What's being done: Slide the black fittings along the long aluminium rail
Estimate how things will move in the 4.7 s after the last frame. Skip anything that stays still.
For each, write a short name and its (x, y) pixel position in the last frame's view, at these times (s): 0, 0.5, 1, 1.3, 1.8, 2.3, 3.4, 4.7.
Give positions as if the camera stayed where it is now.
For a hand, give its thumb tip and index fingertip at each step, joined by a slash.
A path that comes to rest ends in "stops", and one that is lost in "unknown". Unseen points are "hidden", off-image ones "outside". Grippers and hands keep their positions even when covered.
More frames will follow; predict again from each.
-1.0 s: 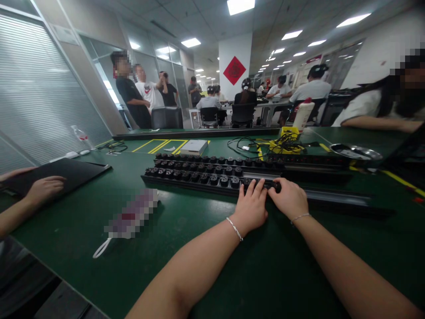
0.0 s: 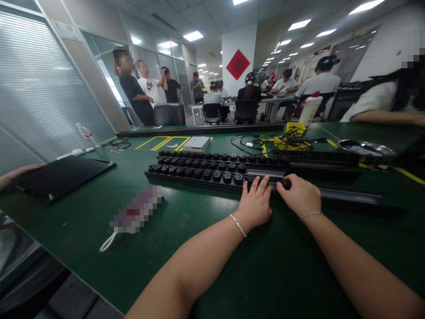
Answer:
black fitting with round knob: (286, 184) (293, 183) (294, 183) (294, 183) (296, 183) (303, 185) (312, 186) (318, 187)
right hand: (279, 184)/(284, 182) (288, 184)/(293, 179) (290, 185)/(292, 179) (289, 185)/(294, 180) (290, 186)/(298, 180) (298, 186)/(303, 180) (306, 188)/(314, 183) (313, 188)/(320, 182)

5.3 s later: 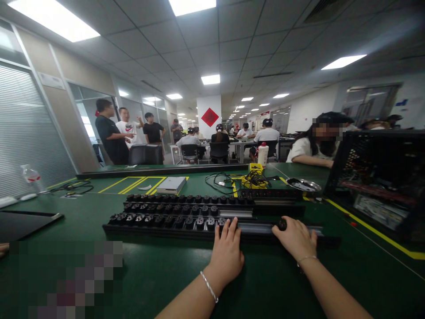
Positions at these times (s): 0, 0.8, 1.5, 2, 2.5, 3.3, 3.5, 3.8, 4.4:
black fitting with round knob: (282, 224) (285, 225) (289, 226) (292, 226) (296, 226) (297, 226) (299, 226) stops
right hand: (278, 225)/(283, 219) (281, 226)/(286, 220) (282, 225)/(289, 220) (284, 225)/(291, 220) (289, 225)/(295, 220) (290, 225)/(296, 220) (291, 225)/(297, 221) (291, 224)/(298, 222) (294, 224)/(303, 221)

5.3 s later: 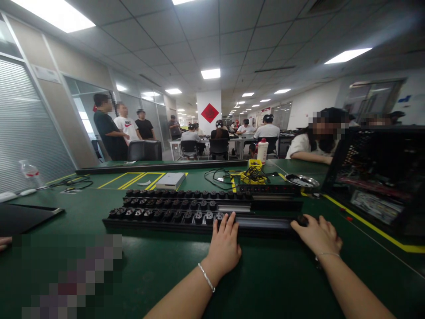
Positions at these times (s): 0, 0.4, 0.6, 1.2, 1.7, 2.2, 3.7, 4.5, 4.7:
black fitting with round knob: (302, 222) (304, 221) (304, 221) (306, 221) (309, 222) (311, 221) (319, 222) (322, 222) (323, 222)
right hand: (293, 218)/(304, 216) (294, 218)/(306, 216) (295, 218)/(307, 216) (297, 219)/(308, 216) (299, 219)/(312, 216) (300, 219)/(315, 215) (309, 220)/(321, 213) (312, 219)/(323, 214) (314, 219)/(324, 214)

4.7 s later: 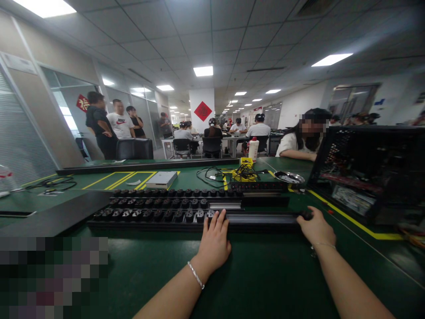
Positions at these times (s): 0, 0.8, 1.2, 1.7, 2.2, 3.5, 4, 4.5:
black fitting with round knob: (307, 215) (311, 216) (312, 217) (317, 218) hidden (242, 280) stops
left hand: (227, 240)/(230, 221) (227, 240)/(230, 221) (227, 240)/(230, 221) (226, 240)/(230, 221) (227, 240)/(230, 221) (213, 221)/(213, 209) stops
right hand: (299, 213)/(308, 208) (302, 214)/(311, 212) (305, 215)/(311, 214) (309, 216)/(315, 214) unknown

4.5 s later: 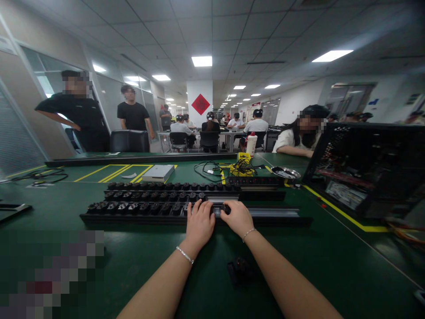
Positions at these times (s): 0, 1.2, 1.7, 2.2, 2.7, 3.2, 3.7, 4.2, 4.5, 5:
black fitting with round knob: (226, 210) (232, 208) (234, 208) (238, 207) (241, 207) (244, 207) (245, 207) (249, 207) (251, 207) (254, 207)
right hand: (223, 210)/(223, 206) (231, 210)/(229, 207) (232, 210)/(233, 207) (235, 210)/(239, 205) (238, 210)/(241, 205) (241, 210)/(244, 206) (242, 211)/(246, 204) (247, 210)/(249, 202) (248, 210)/(251, 202) (250, 210)/(253, 202)

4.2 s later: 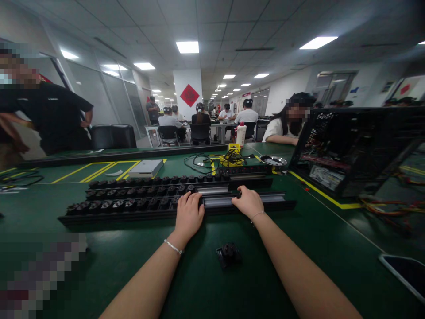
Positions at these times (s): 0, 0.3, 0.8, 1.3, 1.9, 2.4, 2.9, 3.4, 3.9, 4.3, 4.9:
black fitting with round knob: (238, 195) (240, 195) (243, 195) (245, 194) (248, 194) (250, 195) (252, 195) (255, 195) (258, 195) (259, 195) (262, 194)
right hand: (236, 198)/(238, 191) (237, 198)/(240, 191) (239, 198)/(242, 190) (241, 197)/(245, 191) (244, 197)/(248, 192) (246, 197)/(250, 194) (248, 197)/(252, 192) (251, 197)/(254, 192) (253, 196)/(257, 191) (255, 196)/(260, 190) (258, 196)/(261, 190)

